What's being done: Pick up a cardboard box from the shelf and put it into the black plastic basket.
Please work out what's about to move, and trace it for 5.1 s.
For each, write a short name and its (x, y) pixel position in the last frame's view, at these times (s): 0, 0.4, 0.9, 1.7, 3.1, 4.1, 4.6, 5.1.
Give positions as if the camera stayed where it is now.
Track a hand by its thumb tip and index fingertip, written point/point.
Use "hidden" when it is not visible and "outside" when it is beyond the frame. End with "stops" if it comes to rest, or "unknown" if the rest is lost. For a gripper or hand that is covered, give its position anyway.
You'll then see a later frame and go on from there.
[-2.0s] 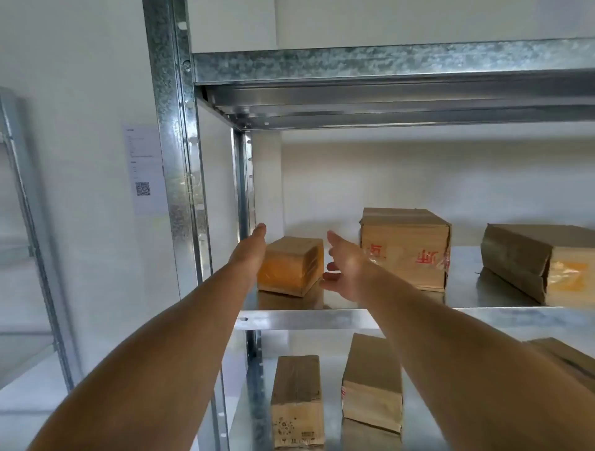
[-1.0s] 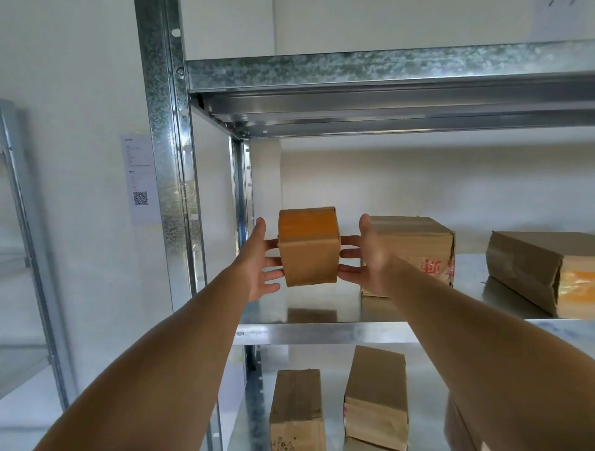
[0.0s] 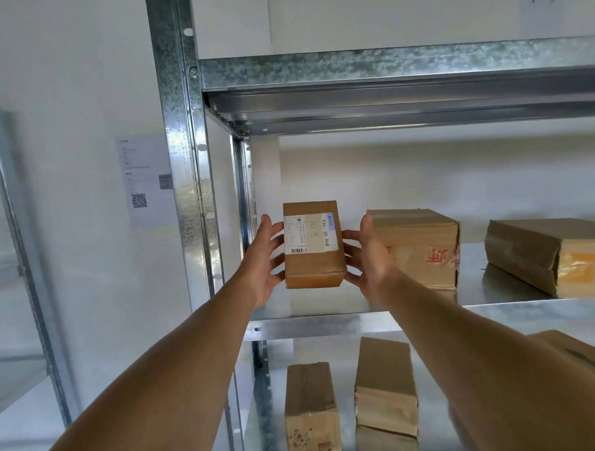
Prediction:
small cardboard box with orange tape: (313, 245) (317, 259) (335, 404) outside outside outside outside outside
left hand: (269, 216)/(286, 222) (267, 226)/(288, 231) (246, 310)/(282, 309) outside outside outside outside outside
right hand: (363, 218)/(338, 232) (372, 223)/(342, 242) (410, 306)/(362, 311) (61, 442)/outside outside outside outside outside

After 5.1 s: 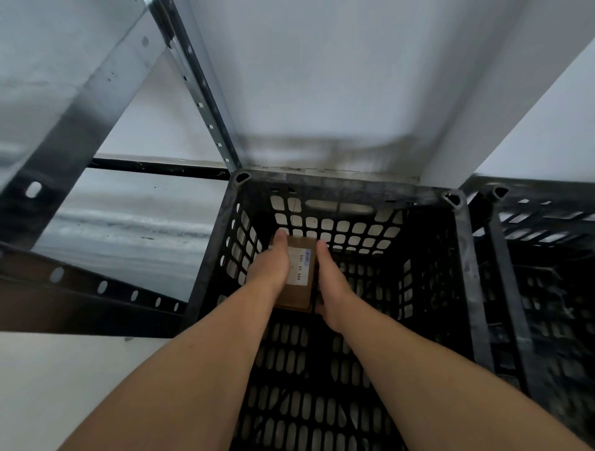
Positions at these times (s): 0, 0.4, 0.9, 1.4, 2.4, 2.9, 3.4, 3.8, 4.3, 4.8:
left hand: (279, 229)/(289, 260) (281, 140)/(272, 170) unknown
right hand: (317, 242)/(292, 258) (342, 150)/(352, 163) unknown

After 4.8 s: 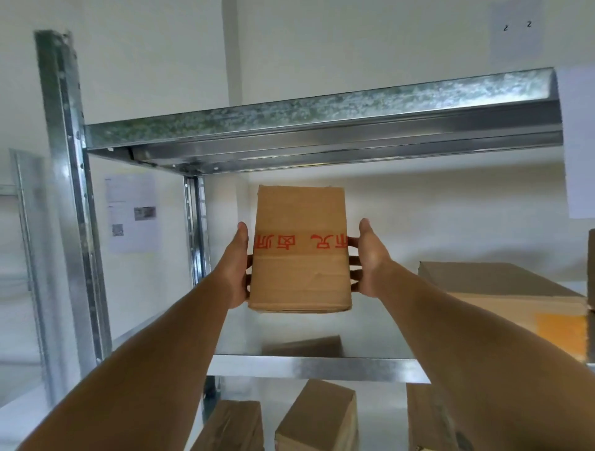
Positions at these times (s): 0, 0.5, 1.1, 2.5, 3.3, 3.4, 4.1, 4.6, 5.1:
large cardboard box with red-lettered tape: (300, 249) (308, 258) (315, 266) (221, 291) outside outside outside outside outside
left hand: (242, 222)/(262, 241) (239, 230)/(265, 253) (235, 228)/(264, 256) (102, 282)/(162, 280) outside outside outside outside outside
right hand: (364, 220)/(333, 242) (374, 229)/(346, 248) (388, 229)/(354, 259) (305, 263)/(261, 294) outside outside outside outside outside

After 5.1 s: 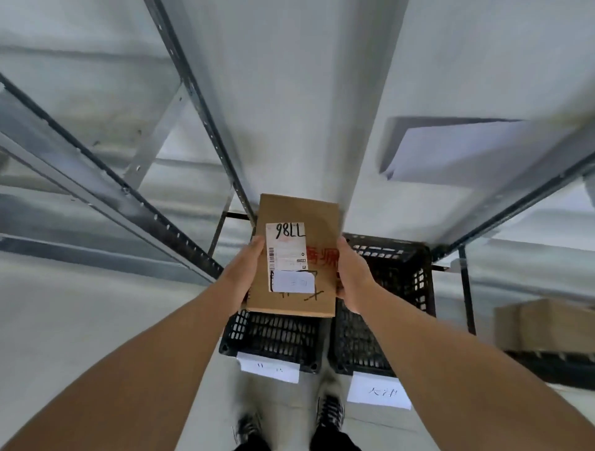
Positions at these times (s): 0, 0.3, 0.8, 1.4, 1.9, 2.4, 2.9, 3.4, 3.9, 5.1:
large cardboard box with red-lettered tape: (295, 256) (292, 271) (295, 281) (299, 282) (300, 282) (299, 281) (298, 281) (298, 281) (298, 281) hidden
left hand: (262, 235)/(279, 248) (273, 258)/(280, 265) (279, 272)/(285, 274) (289, 272)/(293, 280) (290, 271)/(293, 277) (288, 265)/(294, 274) (283, 241)/(275, 230) (285, 151)/(268, 98) outside unknown
right hand: (336, 237)/(320, 252) (320, 255)/(308, 272) (313, 268)/(317, 276) (313, 275)/(319, 279) (312, 269)/(321, 277) (306, 267)/(317, 270) (302, 243)/(314, 235) (306, 157)/(323, 111) unknown

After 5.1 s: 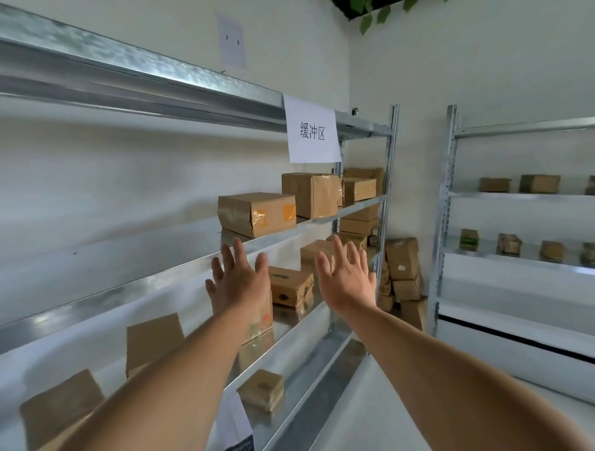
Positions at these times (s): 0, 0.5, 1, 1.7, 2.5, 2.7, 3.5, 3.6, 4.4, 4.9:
cardboard box with orange tape and black handwriting: (257, 213) (257, 213) (248, 222) (227, 206) (228, 194) (229, 202) (212, 203) (209, 204) (5, 377) outside
left hand: (261, 252)/(235, 237) (230, 193)/(225, 205) (233, 187)/(226, 204) (237, 180)/(242, 192) (244, 173)/(244, 187) (244, 175)/(245, 187) (235, 181)/(224, 193) (234, 182)/(225, 194) outside/(53, 377) unknown
right hand: (320, 251)/(333, 232) (316, 184)/(312, 193) (288, 185)/(283, 188) (282, 174)/(268, 190) (291, 170)/(277, 182) (292, 170)/(282, 182) (278, 178)/(261, 187) (275, 179)/(260, 189) (154, 261)/(126, 301) outside

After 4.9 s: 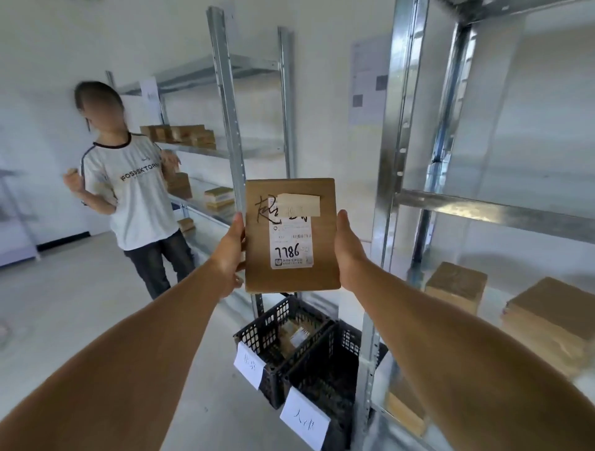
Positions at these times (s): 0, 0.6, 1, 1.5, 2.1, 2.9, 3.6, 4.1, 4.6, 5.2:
cardboard box with orange tape and black handwriting: (291, 235) (252, 241) (233, 243) (254, 265) (269, 321) (274, 354) (276, 369) (277, 370) (277, 362) (276, 316)
left hand: (240, 211)/(255, 230) (227, 229)/(239, 242) (220, 233)/(227, 243) (245, 256)/(250, 262) (271, 305)/(271, 317) (275, 338)/(269, 347) (270, 355)/(264, 379) (274, 355)/(271, 372) (275, 351)/(272, 362) (280, 306)/(278, 308)
right hand: (341, 205)/(320, 225) (290, 235)/(275, 246) (266, 244)/(253, 252) (277, 269)/(270, 278) (288, 319)/(281, 331) (291, 348)/(291, 361) (288, 354)/(295, 365) (290, 356)/(292, 373) (287, 352)/(288, 362) (289, 301)/(290, 313)

